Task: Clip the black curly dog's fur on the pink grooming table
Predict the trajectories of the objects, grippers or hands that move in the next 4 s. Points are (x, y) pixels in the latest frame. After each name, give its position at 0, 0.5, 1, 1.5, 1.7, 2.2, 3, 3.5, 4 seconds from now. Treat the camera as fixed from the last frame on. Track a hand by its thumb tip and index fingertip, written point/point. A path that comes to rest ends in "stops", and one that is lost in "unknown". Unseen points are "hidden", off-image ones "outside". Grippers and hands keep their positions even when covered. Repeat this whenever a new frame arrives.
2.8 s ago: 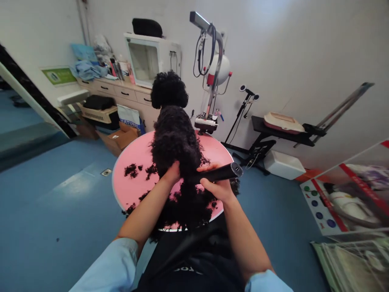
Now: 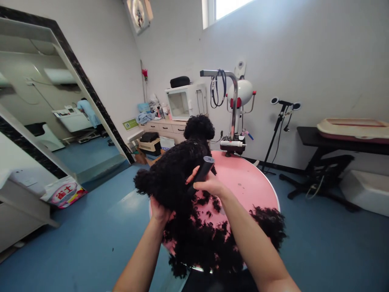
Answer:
black electric hair clipper: (201, 174) (204, 181) (200, 184) (206, 193) (210, 200) (210, 203) (193, 212) (207, 206) (236, 208)
left hand: (155, 186)/(165, 177) (155, 185)/(166, 177) (155, 185)/(167, 176) (176, 203)/(177, 196) (181, 206)/(181, 202) (181, 213)/(180, 214) (181, 213)/(183, 214) (191, 197)/(187, 190) (167, 182)/(172, 177)
right hand: (194, 185)/(194, 173) (194, 192)/(196, 180) (189, 194)/(190, 186) (195, 205)/(196, 196) (200, 208)/(202, 199) (199, 209)/(204, 201) (183, 224)/(185, 220) (197, 211)/(199, 205) (227, 205)/(230, 201)

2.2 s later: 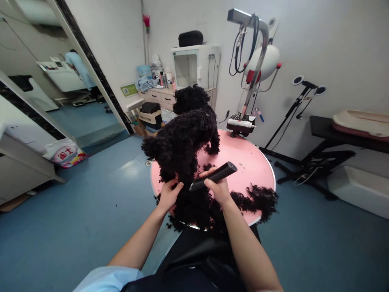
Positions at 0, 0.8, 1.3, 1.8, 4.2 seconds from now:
black electric hair clipper: (215, 176) (196, 183) (210, 179) (241, 183) (206, 173)
left hand: (184, 182)/(182, 183) (184, 182)/(185, 184) (195, 169)/(191, 162) (172, 152)/(177, 148) (159, 159)/(166, 153)
right hand: (203, 180)/(208, 174) (185, 191)/(188, 188) (200, 182)/(202, 177) (233, 180)/(234, 176) (196, 181)/(199, 172)

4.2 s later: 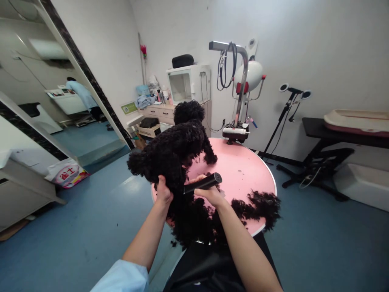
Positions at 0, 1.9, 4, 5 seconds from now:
black electric hair clipper: (204, 183) (205, 188) (202, 161) (197, 162)
black curly dog: (173, 148) (173, 145) (168, 155) hidden
left hand: (157, 173)/(165, 166) (152, 158)/(169, 147) (154, 185)/(162, 176) unknown
right hand: (195, 192)/(197, 182) (192, 195)/(195, 189) (190, 161)/(191, 159) (191, 166)/(192, 160)

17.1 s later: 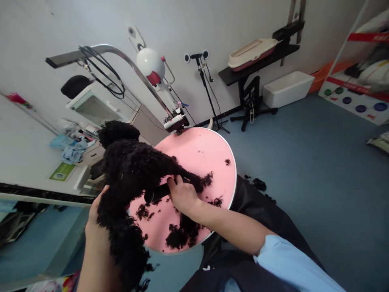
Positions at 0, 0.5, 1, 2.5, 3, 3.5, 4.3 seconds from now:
black electric hair clipper: (163, 191) (164, 189) (166, 195) (218, 182) (184, 166) (186, 174) (179, 190)
black curly dog: (131, 172) (130, 170) (131, 171) (141, 163) (131, 166) (127, 169) (120, 175)
left hand: (106, 192)/(111, 182) (105, 190)/(112, 181) (105, 188)/(114, 179) (172, 182)/(169, 179) (144, 171)/(152, 164) unknown
right hand: (173, 189)/(168, 180) (174, 188)/(172, 179) (178, 191)/(174, 183) (211, 189)/(209, 182) (181, 179)/(178, 173) (186, 193)/(182, 189) (177, 195)/(174, 192)

